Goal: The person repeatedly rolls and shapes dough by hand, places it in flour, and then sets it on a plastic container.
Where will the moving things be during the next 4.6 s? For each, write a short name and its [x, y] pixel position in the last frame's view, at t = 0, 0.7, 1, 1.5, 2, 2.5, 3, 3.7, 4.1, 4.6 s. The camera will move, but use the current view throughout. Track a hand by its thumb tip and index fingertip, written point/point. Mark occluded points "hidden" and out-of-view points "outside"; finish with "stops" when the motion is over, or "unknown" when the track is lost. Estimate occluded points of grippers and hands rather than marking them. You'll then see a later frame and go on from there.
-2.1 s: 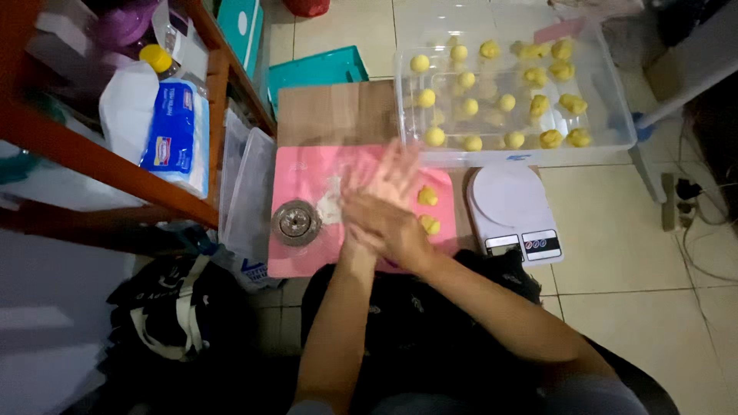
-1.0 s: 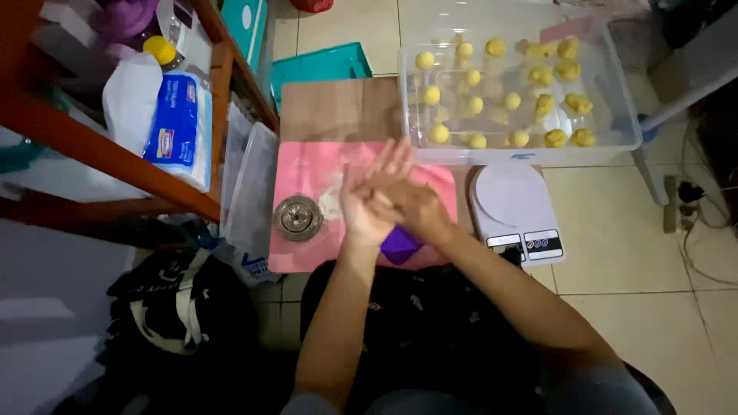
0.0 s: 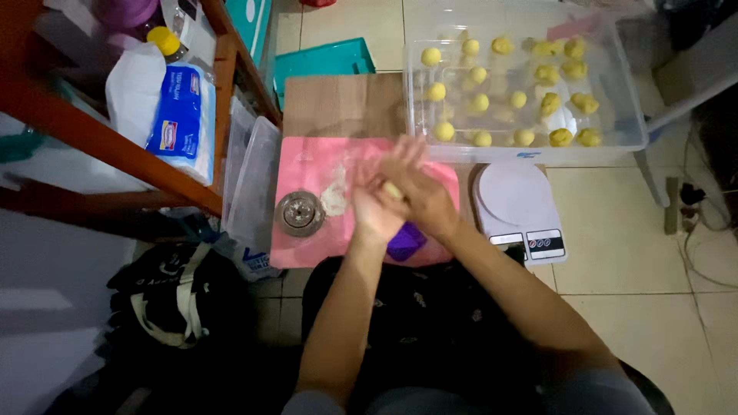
smooth yellow dough ball: [392, 190] [397, 187] [399, 190] [383, 216] [401, 186] [380, 211] [398, 185] [396, 190] [384, 212] [399, 188]
left hand: [353, 146]/[396, 135] [362, 142]/[400, 140] [360, 161]/[409, 140] [351, 161]/[400, 136] [354, 153]/[395, 146] [354, 157]/[406, 134] [368, 156]/[399, 145] [356, 155]/[414, 133] [360, 156]/[418, 141] [365, 158]/[408, 135]
right hand: [370, 196]/[375, 174] [367, 199]/[374, 176] [374, 198]/[380, 174] [366, 214]/[373, 183] [372, 197]/[375, 174] [364, 208]/[370, 182] [367, 195]/[373, 176] [366, 198]/[372, 173] [359, 206]/[365, 179] [369, 199]/[372, 176]

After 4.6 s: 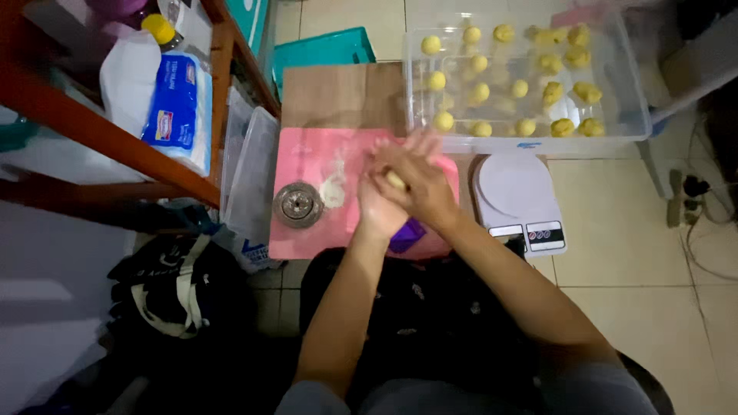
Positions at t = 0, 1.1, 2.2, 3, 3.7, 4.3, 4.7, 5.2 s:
smooth yellow dough ball: [395, 179] [389, 186] [418, 153] [415, 152] [405, 153] [405, 160] [407, 153] [412, 158]
left hand: [361, 147]/[405, 124] [338, 141]/[394, 114] [415, 148]/[422, 141] [410, 142]/[419, 136] [401, 145]/[409, 137] [396, 139]/[408, 145] [403, 141]/[407, 142] [396, 137]/[410, 136]
right hand: [365, 189]/[368, 166] [387, 201]/[391, 167] [419, 161]/[427, 152] [412, 162]/[425, 149] [424, 155]/[431, 142] [413, 164]/[418, 158] [416, 161]/[424, 149] [417, 160]/[422, 156]

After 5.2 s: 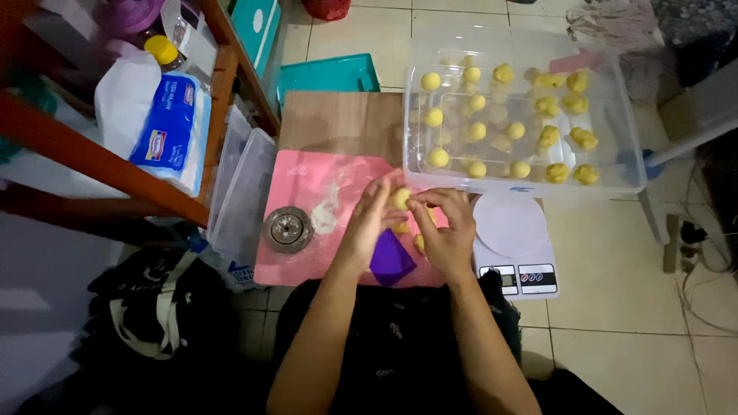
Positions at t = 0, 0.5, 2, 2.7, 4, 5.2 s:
smooth yellow dough ball: [402, 198] [398, 198] [412, 189] hidden [515, 107] [512, 104]
lumpy yellow dough piece: [503, 74] [503, 74] [503, 74] [503, 74] [503, 74] [428, 129]
left hand: [386, 177]/[402, 174] [396, 181]/[404, 178] [380, 186]/[387, 154] [205, 195]/[215, 167] [269, 171]/[287, 153] [348, 145]/[375, 128]
right hand: [407, 201]/[413, 197] [414, 202]/[424, 191] [421, 194]/[425, 180] [325, 222]/[323, 216] [525, 104]/[523, 99] [436, 133]/[430, 124]

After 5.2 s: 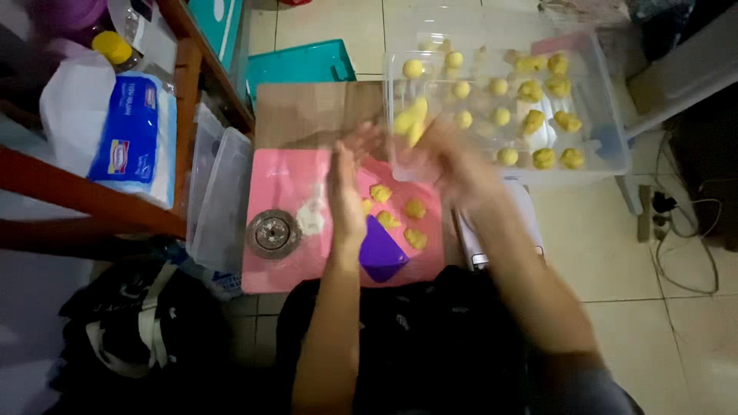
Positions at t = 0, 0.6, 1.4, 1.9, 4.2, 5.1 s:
lumpy yellow dough piece: [412, 120] [387, 157] [355, 207] hidden hidden hidden
left hand: [332, 143]/[358, 123] [319, 169]/[357, 141] [308, 170]/[348, 153] [316, 175]/[360, 148] [309, 175]/[366, 145] [312, 177]/[358, 149]
right hand: [422, 125]/[415, 115] [327, 228]/[313, 210] [336, 187]/[329, 167] [319, 228]/[316, 210] [344, 227]/[349, 207] [326, 231]/[328, 205]

